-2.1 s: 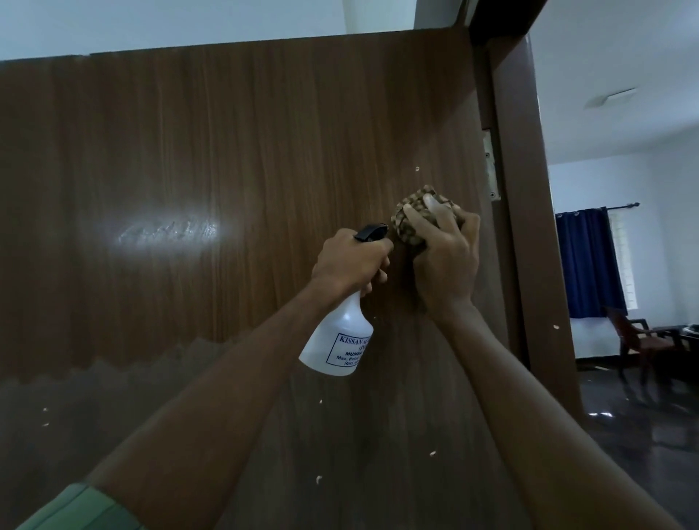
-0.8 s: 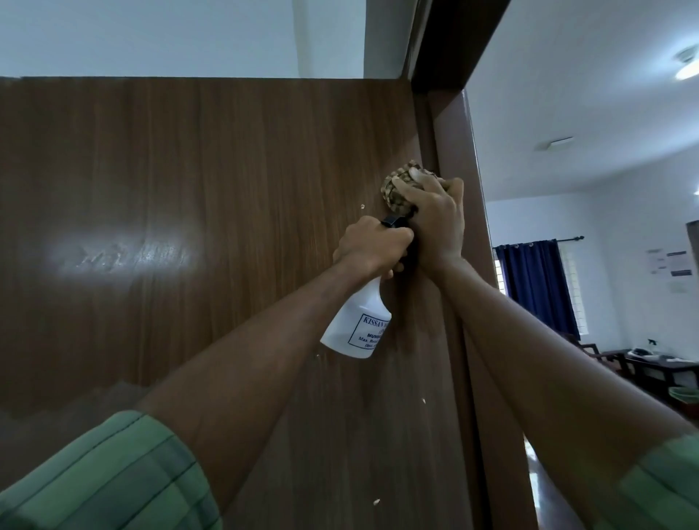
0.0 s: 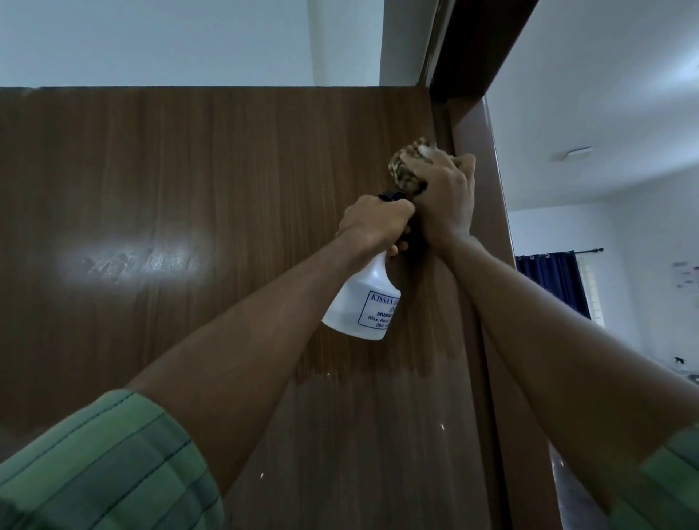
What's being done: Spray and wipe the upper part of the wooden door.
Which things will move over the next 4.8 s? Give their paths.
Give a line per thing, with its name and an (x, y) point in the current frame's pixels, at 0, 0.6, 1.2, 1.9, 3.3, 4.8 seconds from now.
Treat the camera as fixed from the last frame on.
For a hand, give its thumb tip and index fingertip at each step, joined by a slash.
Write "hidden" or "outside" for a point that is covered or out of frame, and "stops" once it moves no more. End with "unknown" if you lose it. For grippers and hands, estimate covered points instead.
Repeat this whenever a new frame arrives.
white spray bottle with black nozzle: (369, 282) (361, 390) (378, 529) (362, 515) outside outside
brown checkered cloth: (415, 165) (436, 309) (439, 339) (449, 363) (347, 381) (252, 381)
left hand: (404, 212)/(405, 223) (397, 311)/(400, 331) (431, 433)/(416, 458) (396, 417)/(399, 444) (303, 431)/(309, 458) (180, 478)/(164, 517)
right hand: (411, 183)/(407, 157) (447, 332)/(424, 304) (461, 363)/(428, 332) (459, 387)/(442, 351) (348, 400)/(339, 374) (265, 401)/(243, 382)

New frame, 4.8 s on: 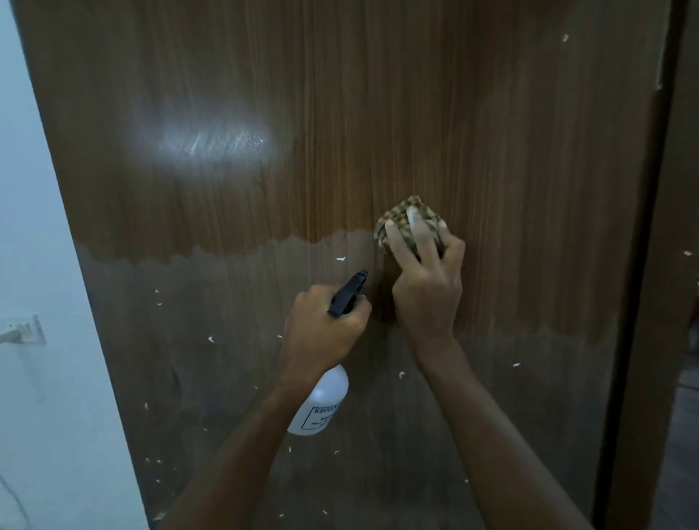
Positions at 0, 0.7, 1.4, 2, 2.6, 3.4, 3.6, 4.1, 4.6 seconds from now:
white spray bottle with black nozzle: (328, 374) (274, 379) (216, 374) (178, 392) (139, 417) (87, 404) (79, 396) (71, 393) (47, 379)
brown checkered cloth: (410, 227) (348, 282) (292, 275) (263, 305) (228, 233) (180, 323) (168, 267) (149, 238) (110, 252)
left hand: (360, 297)/(348, 324) (304, 299)/(295, 324) (245, 295)/(241, 321) (211, 314)/(209, 340) (171, 336)/(176, 357) (136, 324)/(111, 353) (120, 315)/(115, 344) (105, 317)/(103, 341) (73, 304)/(83, 330)
right hand: (423, 245)/(399, 228) (353, 297)/(337, 276) (301, 292)/(284, 273) (269, 318)/(252, 300) (245, 252)/(226, 233) (189, 341)/(170, 326) (184, 281)/(167, 264) (169, 259)/(146, 237) (125, 271)/(109, 250)

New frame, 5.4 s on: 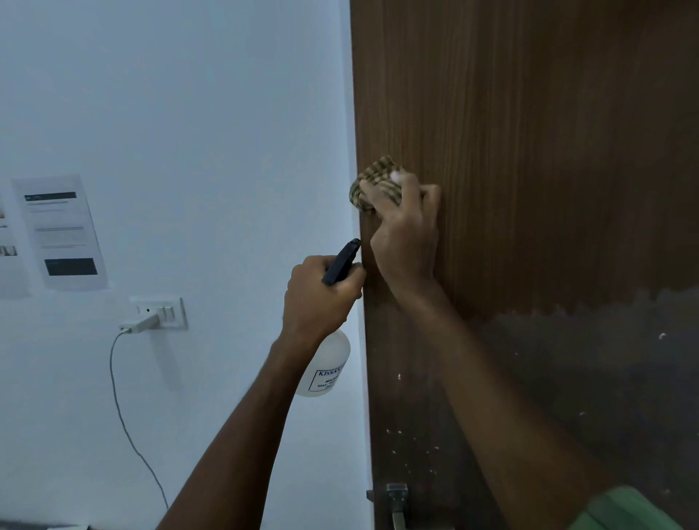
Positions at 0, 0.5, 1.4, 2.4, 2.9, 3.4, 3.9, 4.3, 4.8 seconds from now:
white spray bottle with black nozzle: (332, 342) (338, 375) (351, 453) (358, 426) (395, 427) (440, 437) (469, 430) (485, 430) (513, 423)
brown checkered cloth: (378, 186) (386, 263) (391, 338) (404, 374) (435, 383) (471, 386) (491, 383) (511, 366) (541, 379)
left hand: (353, 270)/(352, 293) (359, 301)/(355, 326) (371, 376)/(361, 405) (378, 355)/(374, 381) (411, 354)/(411, 373) (446, 366)/(447, 383) (472, 361)/(469, 380) (485, 361)/(481, 382) (509, 352)/(512, 374)
right hand: (402, 211)/(374, 184) (407, 285)/(380, 261) (406, 356)/(388, 335) (403, 389)/(396, 368) (433, 396)/(428, 376) (470, 392)/(457, 381) (485, 391)/(480, 380) (505, 375)/(501, 361) (543, 385)/(529, 374)

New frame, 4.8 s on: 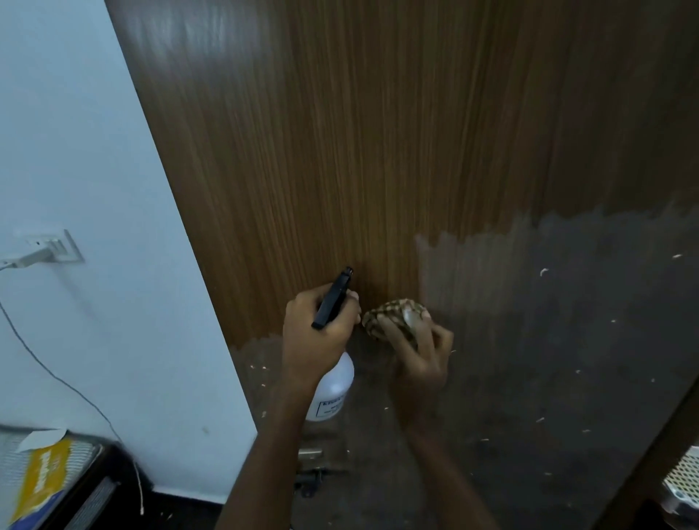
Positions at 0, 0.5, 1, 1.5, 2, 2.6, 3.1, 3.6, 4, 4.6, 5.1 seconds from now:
white spray bottle with black nozzle: (336, 366) (375, 349) (391, 342) (427, 335) (465, 320) (492, 320) (523, 317) (555, 319) (573, 318) (615, 327) (648, 321)
brown checkered cloth: (394, 319) (424, 318) (446, 304) (481, 277) (521, 250) (558, 206) (577, 231) (601, 255) (636, 212) (641, 286) (665, 289)
left hand: (349, 291)/(352, 314) (388, 277)/(391, 300) (411, 270)/(411, 295) (445, 261)/(447, 286) (486, 243)/(489, 269) (507, 242)/(516, 266) (537, 241)/(546, 263) (566, 244)/(579, 268) (585, 244)/(599, 266) (643, 249)/(627, 277) (678, 240)/(658, 269)
right hand: (392, 325)/(385, 313) (419, 331)/(418, 314) (446, 322)/(443, 299) (488, 289)/(475, 274) (531, 264)/(513, 248) (572, 224)/(554, 205) (584, 250)/(568, 233) (609, 273)/(594, 253) (648, 232)/(637, 210) (640, 294)/(633, 280) (664, 302)/(660, 285)

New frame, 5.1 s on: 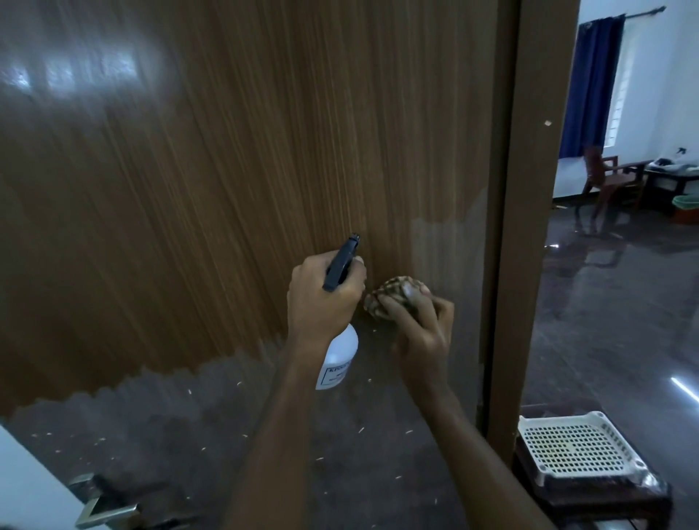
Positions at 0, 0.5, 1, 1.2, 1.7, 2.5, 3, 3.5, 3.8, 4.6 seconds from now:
white spray bottle with black nozzle: (341, 337) (382, 319) (412, 310) (424, 305) (419, 323) (400, 400) (407, 418) (401, 411) (384, 411) (349, 422)
brown checkered cloth: (395, 297) (433, 260) (469, 212) (476, 239) (456, 292) (463, 282) (460, 316) (442, 351) (421, 313) (382, 327)
left hand: (355, 259)/(354, 286) (394, 235)/(392, 262) (430, 229)/(425, 254) (439, 223)/(435, 250) (435, 244)/(429, 270) (440, 352)/(429, 372) (428, 351)/(415, 376) (412, 340)/(407, 362) (396, 340)/(388, 364) (355, 347)/(349, 374)
right hand: (398, 309)/(389, 295) (441, 273)/(425, 259) (483, 227)/(470, 206) (476, 253)/(466, 236) (454, 306)/(449, 288) (476, 298)/(460, 280) (461, 339)/(457, 319) (442, 375)/(432, 352) (411, 329)/(411, 314) (372, 340)/(369, 328)

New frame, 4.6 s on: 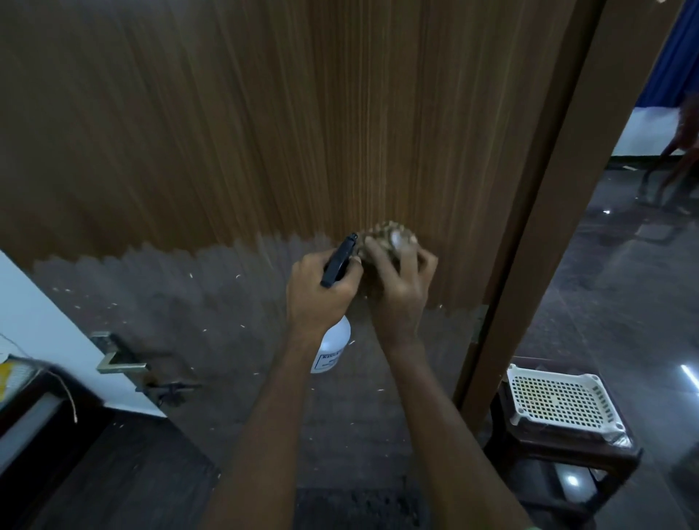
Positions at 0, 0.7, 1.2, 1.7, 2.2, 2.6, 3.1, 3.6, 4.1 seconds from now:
white spray bottle with black nozzle: (335, 327) (298, 333) (264, 329) (229, 335) (193, 336) (175, 335) (151, 343) (108, 347) (80, 357)
brown checkered cloth: (387, 243) (345, 289) (313, 294) (284, 298) (258, 276) (237, 284) (211, 282) (184, 268) (143, 252)
left hand: (353, 256)/(344, 283) (316, 259)/(308, 290) (280, 257)/(276, 288) (253, 264)/(242, 294) (221, 269)/(204, 298) (202, 271)/(183, 297) (171, 279)/(156, 304) (131, 283)/(112, 309) (110, 296)/(89, 320)
right hand: (373, 253)/(373, 241) (349, 299)/(331, 287) (314, 297)/(301, 291) (294, 303)/(275, 297) (254, 282)/(249, 280) (230, 289)/(226, 286) (213, 290)/(201, 285) (191, 275)/(172, 267) (154, 259)/(141, 251)

